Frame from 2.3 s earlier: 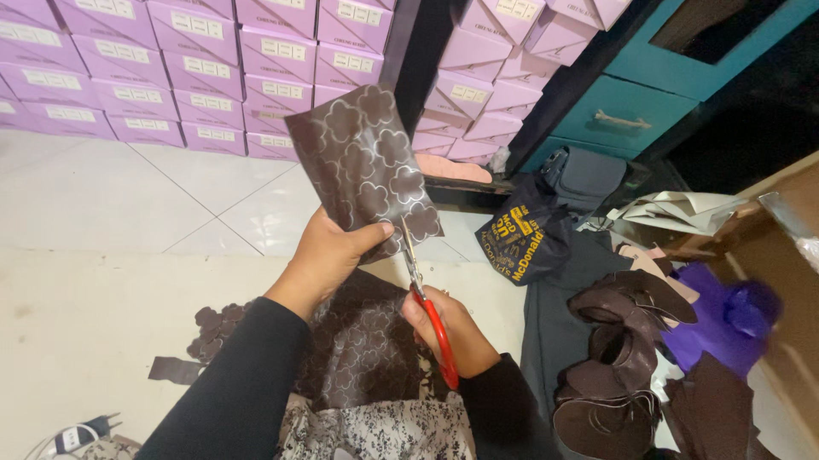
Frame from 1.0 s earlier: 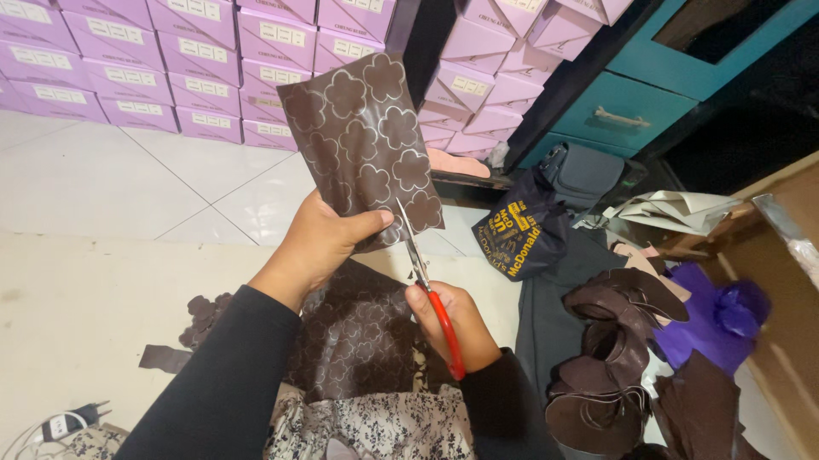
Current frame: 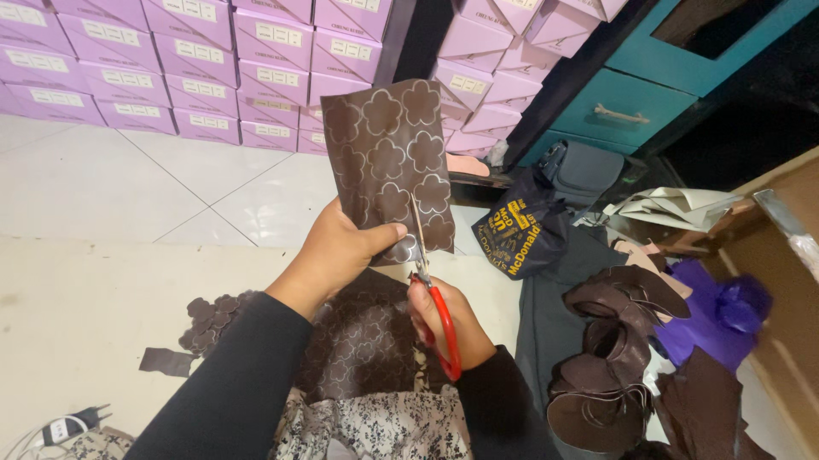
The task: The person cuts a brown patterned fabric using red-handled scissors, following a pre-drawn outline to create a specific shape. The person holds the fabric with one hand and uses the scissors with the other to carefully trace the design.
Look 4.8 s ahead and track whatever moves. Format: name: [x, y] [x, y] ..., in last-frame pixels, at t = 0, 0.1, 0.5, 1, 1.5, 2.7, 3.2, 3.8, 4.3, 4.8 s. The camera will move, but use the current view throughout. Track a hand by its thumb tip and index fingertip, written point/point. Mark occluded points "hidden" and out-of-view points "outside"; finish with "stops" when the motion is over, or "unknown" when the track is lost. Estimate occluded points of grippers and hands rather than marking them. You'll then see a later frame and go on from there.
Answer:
brown fabric piece with flower outlines: [388, 169] [387, 168] [382, 168] [381, 164] [384, 169] [385, 169] [397, 187] [397, 189] [397, 188] [387, 179]

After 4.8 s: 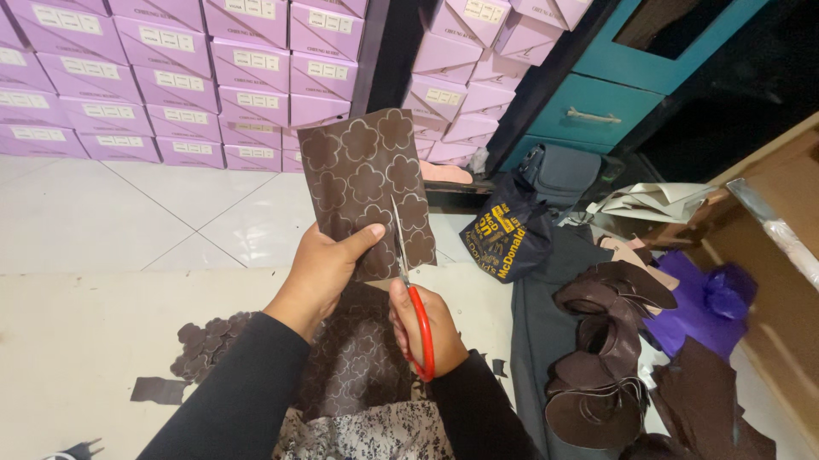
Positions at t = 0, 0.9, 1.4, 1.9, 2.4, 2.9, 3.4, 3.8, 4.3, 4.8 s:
brown fabric piece with flower outlines: [367, 192] [374, 200] [372, 202] [355, 218] [371, 226] stops
left hand: [378, 230]/[374, 215] [382, 238]/[382, 227] [371, 234]/[373, 222] [357, 224]/[359, 208] [374, 233]/[377, 217] [374, 230]/[375, 216] [370, 230]/[367, 215] [369, 232]/[371, 220] [369, 224]/[363, 208] [373, 227]/[366, 210]
right hand: [399, 282]/[397, 320] [401, 280]/[400, 316] [402, 280]/[403, 316] [387, 315]/[392, 323] [389, 300]/[390, 313] stops

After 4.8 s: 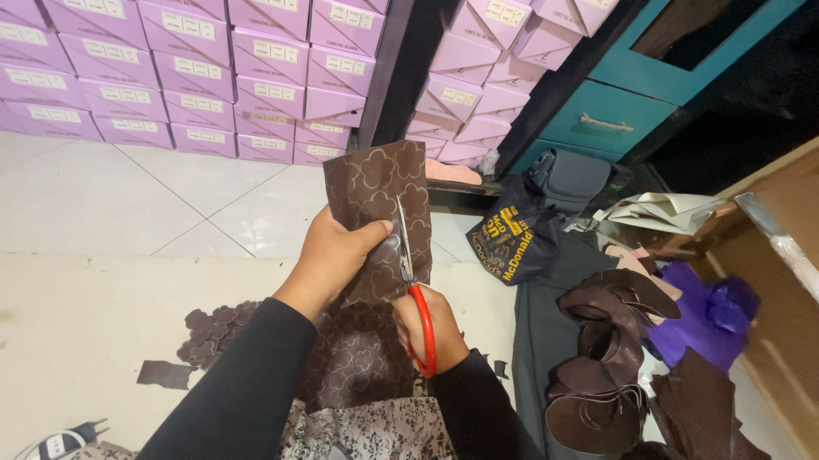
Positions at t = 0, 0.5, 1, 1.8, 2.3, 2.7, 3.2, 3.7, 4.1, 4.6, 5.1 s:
brown fabric piece with flower outlines: [380, 218] [389, 233] [389, 231] [393, 236] [386, 230] [388, 231] [389, 233] [385, 227] [387, 229] [382, 230] [390, 245]
left hand: [387, 223]/[380, 206] [391, 225]/[389, 222] [390, 221]/[389, 219] [395, 224]/[392, 221] [388, 218]/[381, 215] [389, 221]/[385, 222] [392, 222]/[388, 217] [384, 219]/[381, 215] [388, 221]/[381, 217] [386, 221]/[382, 219] [399, 232]/[396, 230]

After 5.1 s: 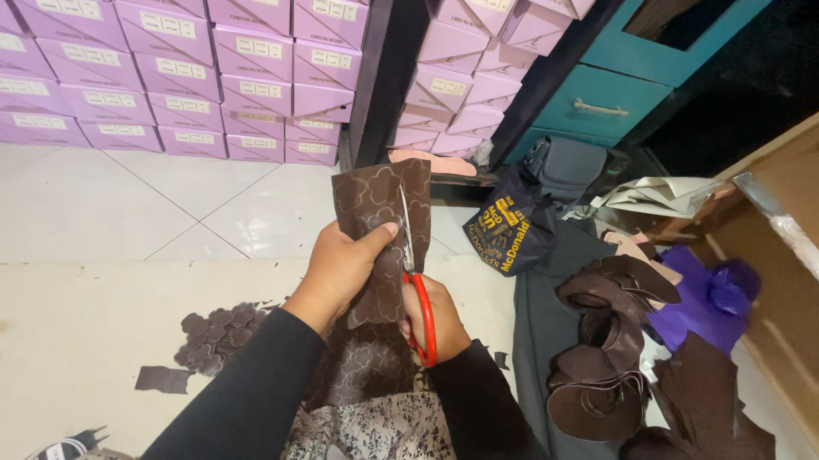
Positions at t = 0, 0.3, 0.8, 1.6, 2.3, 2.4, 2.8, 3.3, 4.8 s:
left hand: [392, 226]/[389, 225] [377, 215]/[380, 223] [384, 223]/[380, 210] [379, 220]/[373, 208] [380, 222]/[374, 208] [379, 220]/[375, 206] [378, 218]/[373, 207] [381, 219]/[378, 204] [384, 221]/[379, 207]

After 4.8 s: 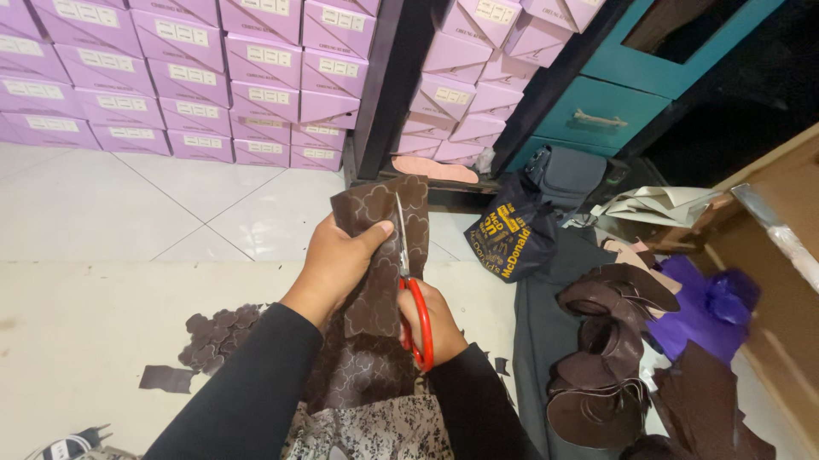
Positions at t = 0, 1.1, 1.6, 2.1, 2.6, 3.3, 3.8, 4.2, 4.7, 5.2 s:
brown fabric piece with flower outlines: [381, 256] [367, 241] [367, 242] [379, 257] [378, 255] [376, 256] [386, 261] [373, 270] [369, 271] [377, 271]
left hand: [388, 225]/[383, 211] [365, 212]/[363, 204] [368, 214]/[362, 203] [385, 226]/[378, 212] [387, 224]/[381, 210] [379, 216]/[379, 209] [391, 221]/[391, 215] [371, 215]/[369, 210] [373, 216]/[369, 219] [385, 216]/[375, 221]
right hand: [401, 295]/[400, 307] [394, 302]/[389, 313] [390, 303]/[390, 316] [394, 299]/[396, 315] [397, 297]/[396, 310] [393, 297]/[393, 309] [400, 295]/[399, 307] [398, 299]/[397, 309] [385, 299]/[383, 308] [389, 291]/[387, 304]

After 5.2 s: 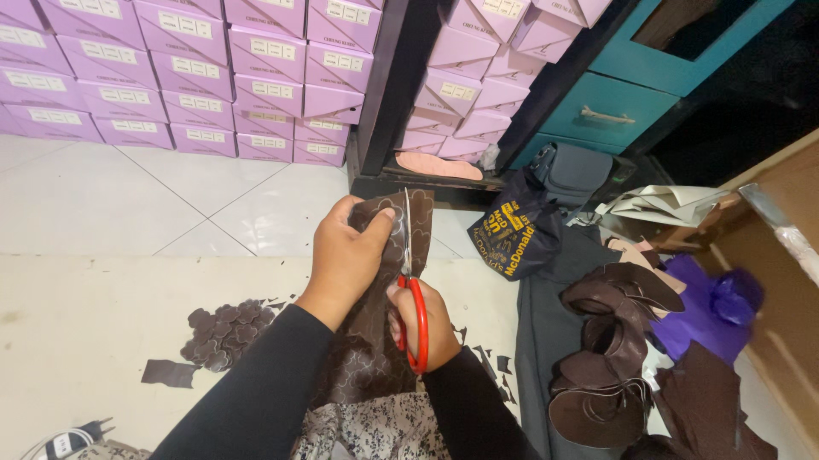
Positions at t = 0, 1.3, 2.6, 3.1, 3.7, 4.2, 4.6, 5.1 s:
brown fabric piece with flower outlines: [381, 268] [383, 269] [385, 267] [380, 267] [376, 274] [375, 278] [369, 288] [362, 296]
left hand: [389, 213]/[380, 218] [384, 214]/[377, 219] [389, 210]/[382, 216] [383, 214]/[375, 218] [387, 219]/[378, 225] [390, 223]/[384, 222] [388, 232]/[381, 228] [384, 244]/[376, 243]
right hand: [393, 288]/[391, 301] [392, 293]/[399, 311] [393, 289]/[394, 305] [393, 289]/[399, 307] [396, 289]/[402, 307] [395, 289]/[400, 308] [395, 279]/[402, 305] [397, 266]/[398, 304]

